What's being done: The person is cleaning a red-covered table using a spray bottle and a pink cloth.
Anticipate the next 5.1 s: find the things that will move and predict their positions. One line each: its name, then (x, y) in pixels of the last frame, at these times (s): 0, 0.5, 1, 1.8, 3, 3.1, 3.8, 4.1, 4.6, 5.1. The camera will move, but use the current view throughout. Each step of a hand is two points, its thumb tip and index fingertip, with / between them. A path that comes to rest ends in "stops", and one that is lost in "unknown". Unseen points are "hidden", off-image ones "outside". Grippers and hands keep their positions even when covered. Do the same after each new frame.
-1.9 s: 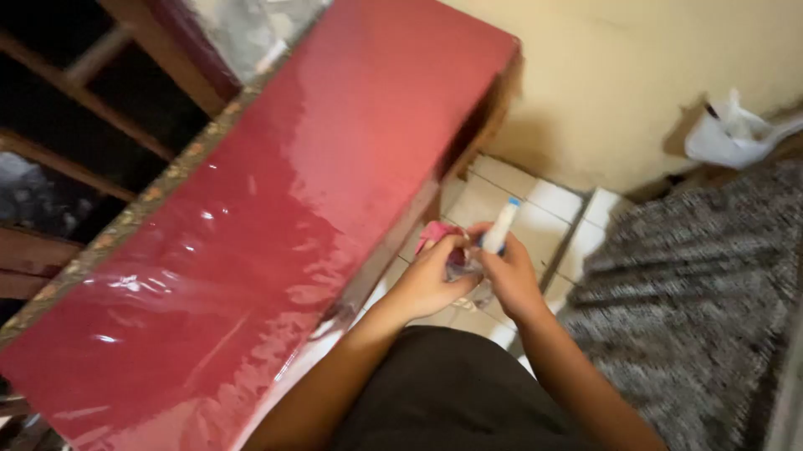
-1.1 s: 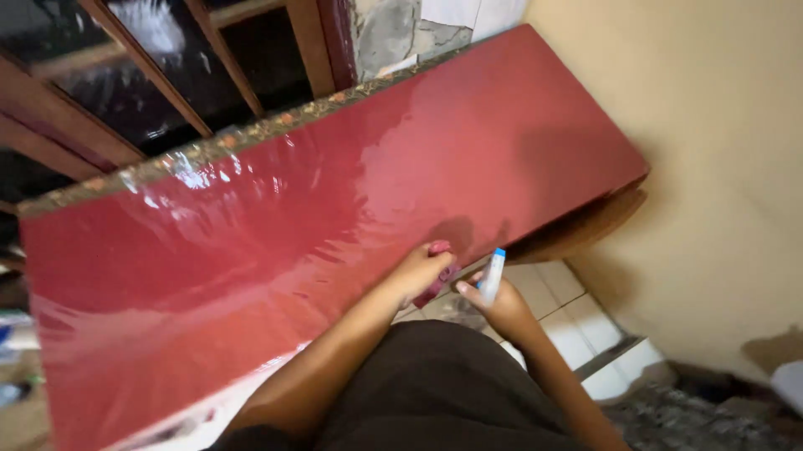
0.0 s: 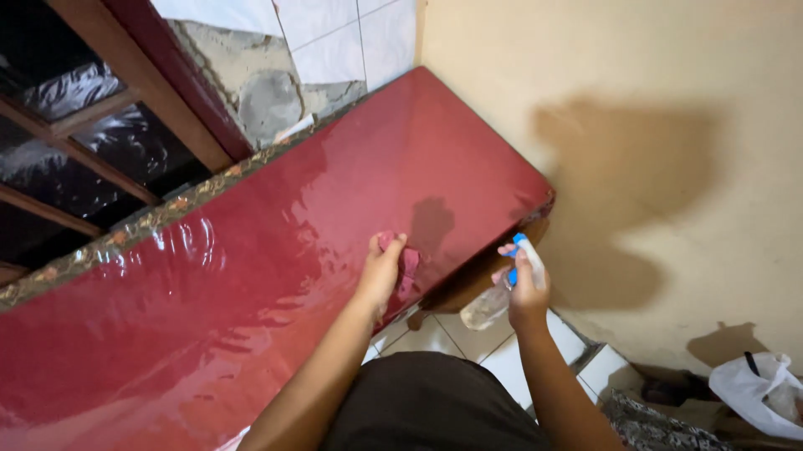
clear spray bottle with blue and white trigger: (504, 288) (510, 296) (526, 300) (533, 306) (565, 303) (566, 306) (531, 303) (509, 302) (490, 303) (462, 317)
pink cloth: (403, 261) (409, 262) (416, 270) (412, 281) (406, 299) (406, 299) (388, 311) (371, 322) (362, 324) (344, 336)
left hand: (400, 237)/(395, 233) (412, 245)/(411, 245) (421, 251)/(417, 252) (418, 255)/(416, 256) (408, 267)/(413, 278) (409, 267)/(414, 277) (386, 278)/(389, 282) (367, 294)/(369, 300) (356, 294)/(363, 310) (340, 306)/(346, 320)
right hand: (520, 257)/(508, 248) (525, 265)/(514, 257) (560, 267)/(543, 255) (564, 274)/(579, 259) (570, 262)/(595, 242) (577, 265)/(613, 244) (547, 260)/(545, 231) (518, 255)/(519, 222) (479, 267)/(466, 249) (446, 271)/(435, 257)

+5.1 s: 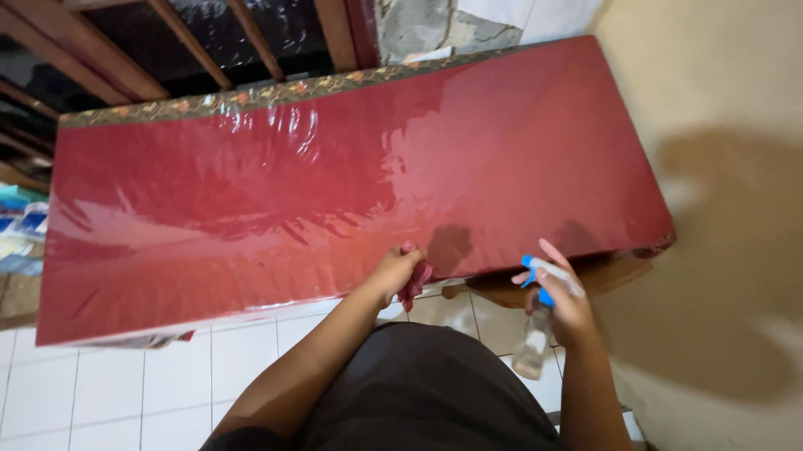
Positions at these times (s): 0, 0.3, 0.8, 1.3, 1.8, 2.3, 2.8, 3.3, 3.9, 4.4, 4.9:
clear spray bottle with blue and white trigger: (540, 318) (530, 301) (498, 306) (472, 316) (413, 317) (331, 333) (311, 343) (308, 341) (328, 315) (286, 343) (301, 355)
pink cloth: (414, 278) (385, 300) (367, 314) (348, 326) (294, 339) (237, 389) (220, 412) (237, 393) (236, 387) (220, 389) (229, 390)
left hand: (422, 249)/(422, 265) (388, 270)/(391, 291) (365, 285)/(375, 297) (339, 296)/(355, 311) (286, 311)/(300, 328) (220, 369)/(243, 373) (199, 393)/(224, 389) (218, 370)/(243, 374) (213, 363)/(239, 361) (199, 366)/(223, 366) (211, 369)/(233, 364)
right hand: (547, 268)/(538, 247) (553, 258)/(546, 232) (514, 257)/(511, 233) (496, 264)/(486, 242) (428, 264)/(421, 249) (338, 276)/(328, 279) (303, 299)/(302, 305) (317, 291)/(309, 286) (336, 254)/(336, 242) (292, 293)/(289, 286) (287, 326)/(283, 320)

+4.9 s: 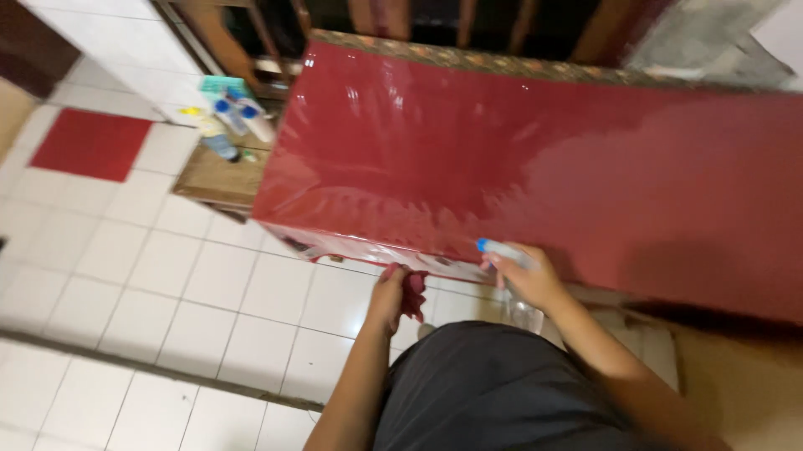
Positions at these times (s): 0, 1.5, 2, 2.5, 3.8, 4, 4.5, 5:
clear spray bottle with blue and white trigger: (517, 286) (642, 242) (638, 235) stops
pink cloth: (412, 293) (520, 277) (522, 265) (469, 207) (339, 125) (310, 85) (252, 176) (250, 188)
left hand: (404, 269)/(419, 273) (515, 250)/(527, 267) (526, 244)/(511, 235) (426, 258)/(429, 258) (270, 178)/(258, 170) (234, 198)/(224, 194) (212, 201)/(187, 199) (205, 191)/(185, 189)
right hand: (497, 257)/(486, 251) (626, 237)/(641, 220) (571, 284)/(554, 278) (516, 205)/(521, 197) (320, 142)/(316, 116) (290, 94)/(289, 71) (255, 172)/(241, 174) (248, 203)/(236, 184)

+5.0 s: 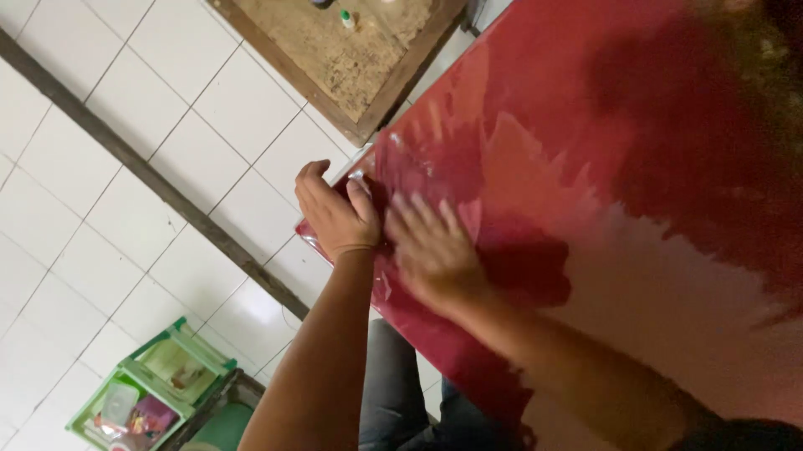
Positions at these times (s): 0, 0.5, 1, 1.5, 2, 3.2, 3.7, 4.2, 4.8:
pink cloth: (418, 207) (422, 230) (425, 251) (594, 338) outside (561, 259) outside (772, 262) (643, 237)
left hand: (354, 181)/(327, 161) (371, 172)/(343, 158) (371, 216)/(369, 200) (494, 294)/(498, 282) (510, 285)/(514, 275) (603, 280)/(610, 264) (615, 247)/(620, 228) (650, 270)/(655, 249) (677, 267)/(687, 240)

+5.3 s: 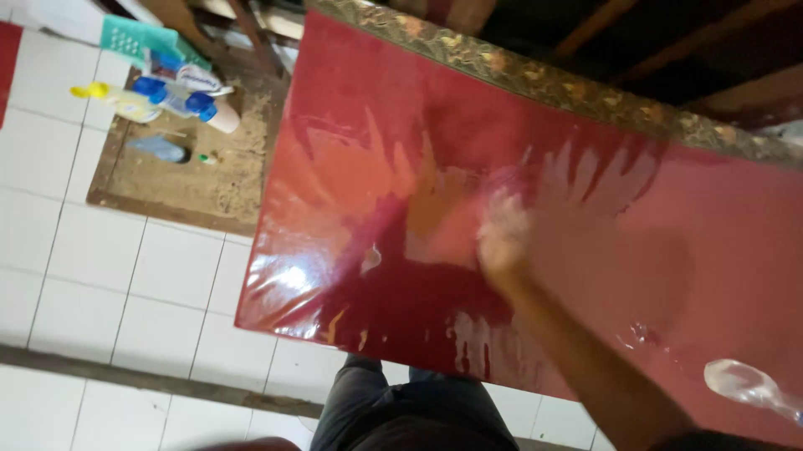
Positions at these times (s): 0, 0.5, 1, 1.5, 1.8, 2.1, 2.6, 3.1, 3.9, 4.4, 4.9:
pink cloth: (477, 219) (515, 185) (286, 187) (255, 214) (469, 311) (539, 338) (595, 385) (652, 352) (724, 242) (742, 182) (637, 118)
right hand: (499, 227)/(500, 206) (503, 192)/(513, 168) (314, 199)/(294, 183) (273, 257)/(256, 231) (451, 329)/(457, 303) (512, 339)/(538, 326) (583, 391)/(600, 373) (634, 360)/(653, 343) (680, 249)/(706, 233) (698, 205)/(721, 186) (599, 127)/(617, 98)

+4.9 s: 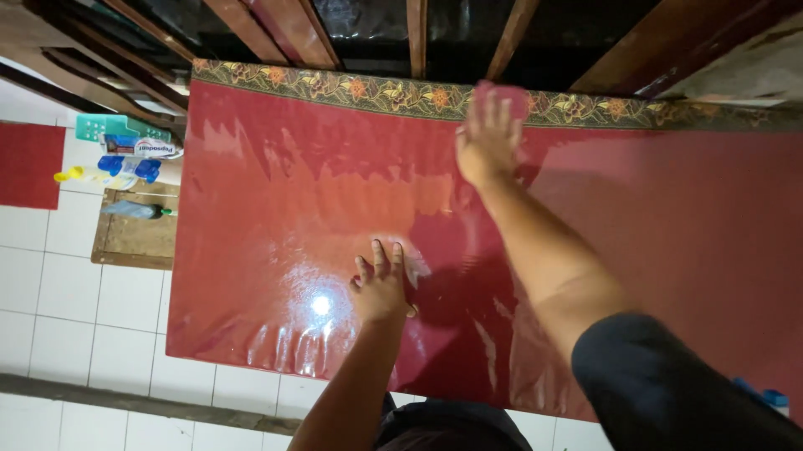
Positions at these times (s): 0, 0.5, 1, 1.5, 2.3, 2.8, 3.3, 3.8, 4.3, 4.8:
clear spray bottle with blue and white trigger: (763, 397) (763, 397) (763, 397) (763, 397) (763, 397) (763, 397) (763, 397) (601, 358) (469, 396) (451, 389)
pink cloth: (499, 110) (546, 165) (444, 304) (447, 357) (444, 371) outside outside (699, 427) (707, 440) (683, 401)
left hand: (410, 313)/(395, 242) (407, 319)/(398, 247) (409, 325)/(401, 273) (372, 425)/(366, 375) (374, 433)/(366, 388) outside outside/(622, 433) (640, 416)/(622, 391) (507, 437)/(486, 408) (479, 431)/(462, 413)
right hand: (463, 126)/(477, 93) (524, 192)/(531, 157) (459, 328)/(454, 300) (439, 388)/(430, 367) (442, 411)/(430, 379) outside outside outside/(776, 429) (663, 410)/(691, 396) (666, 414)/(690, 396)

